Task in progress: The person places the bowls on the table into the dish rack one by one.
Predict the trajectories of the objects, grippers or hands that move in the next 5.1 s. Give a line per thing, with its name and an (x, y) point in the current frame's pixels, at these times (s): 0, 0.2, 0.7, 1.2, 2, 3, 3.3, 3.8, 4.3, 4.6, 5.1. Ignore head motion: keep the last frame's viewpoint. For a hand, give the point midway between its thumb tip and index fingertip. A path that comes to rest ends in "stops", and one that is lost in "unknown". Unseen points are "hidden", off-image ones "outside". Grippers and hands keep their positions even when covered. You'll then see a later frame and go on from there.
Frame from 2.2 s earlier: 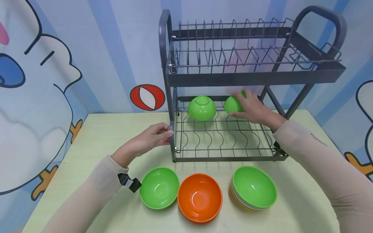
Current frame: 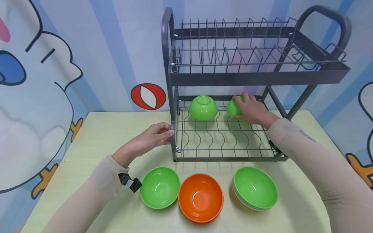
green bowl: (160, 188) (160, 188) (160, 188) (160, 188) (160, 188) (159, 188) (158, 187) (154, 181) (153, 175) (158, 171) (169, 164)
left hand: (174, 132) (174, 132) (174, 131) (166, 135) (158, 165) (156, 168) (156, 167) (151, 163) (150, 158) (154, 154) (163, 148)
right hand: (228, 108) (228, 108) (231, 105) (234, 104) (238, 110) (244, 120) (244, 121) (243, 126) (242, 127) (241, 127) (239, 129)

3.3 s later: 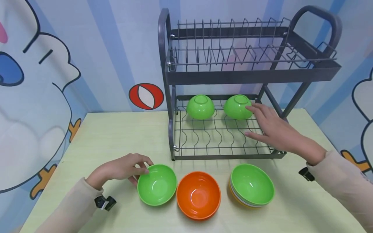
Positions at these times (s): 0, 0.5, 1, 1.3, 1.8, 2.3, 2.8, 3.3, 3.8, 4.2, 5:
green bowl: (157, 185) (153, 180) (152, 173) (157, 169) (167, 162) (177, 156) (186, 149) (192, 148) (196, 147) (196, 146) (202, 138)
left hand: (154, 166) (150, 162) (149, 156) (153, 152) (161, 146) (169, 142) (176, 136) (182, 134) (186, 132) (186, 131) (180, 124)
right hand: (241, 119) (240, 124) (239, 125) (238, 125) (236, 127) (233, 129) (223, 128) (210, 131) (205, 126) (205, 126) (210, 118)

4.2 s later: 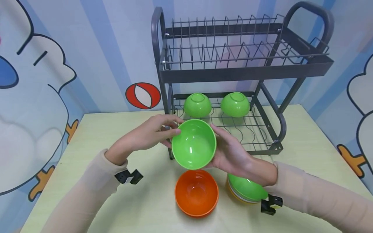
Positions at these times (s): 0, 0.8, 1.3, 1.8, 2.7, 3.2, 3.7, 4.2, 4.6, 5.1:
green bowl: (194, 144) (200, 136) (205, 127) (201, 126) (195, 127) (193, 129) stops
left hand: (184, 130) (178, 123) (168, 123) (166, 126) (168, 122) (169, 123) (169, 124) (169, 123) (168, 123) (163, 126)
right hand: (202, 124) (207, 116) (209, 111) (204, 111) (193, 114) (191, 115) (191, 116) (190, 118) (196, 116) (210, 116)

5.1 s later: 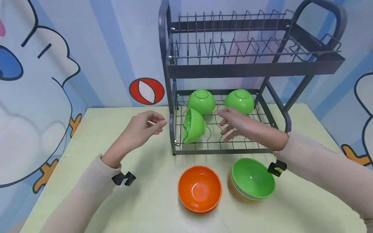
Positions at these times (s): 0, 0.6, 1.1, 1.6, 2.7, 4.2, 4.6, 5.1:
orange bowl: (200, 188) (200, 188) (200, 188) (200, 188) (200, 188) (203, 174) (205, 167) (205, 161)
left hand: (167, 123) (177, 128) (189, 136) (194, 154) (191, 167) (191, 155) (192, 149) (191, 145)
right hand: (215, 114) (231, 121) (237, 127) (240, 133) (229, 142) (221, 144) (216, 144) (217, 141)

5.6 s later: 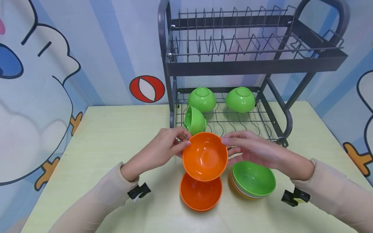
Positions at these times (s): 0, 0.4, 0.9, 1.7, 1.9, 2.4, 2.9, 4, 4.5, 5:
orange bowl: (205, 157) (205, 154) (211, 146) (224, 139) (226, 136) (229, 127) (222, 121) (212, 123) stops
left hand: (191, 142) (191, 141) (188, 135) (172, 118) (173, 119) (173, 122) stops
right hand: (217, 142) (216, 140) (221, 135) (232, 128) (234, 126) (235, 117) (226, 111) (211, 113) stops

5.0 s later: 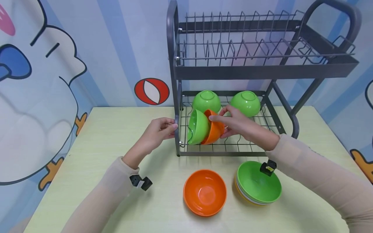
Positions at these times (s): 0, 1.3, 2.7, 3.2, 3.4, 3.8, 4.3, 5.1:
left hand: (178, 125) (173, 126) (179, 155) (187, 159) (190, 161) (195, 169) stops
right hand: (213, 118) (219, 117) (232, 136) (233, 150) (233, 155) (231, 162) stops

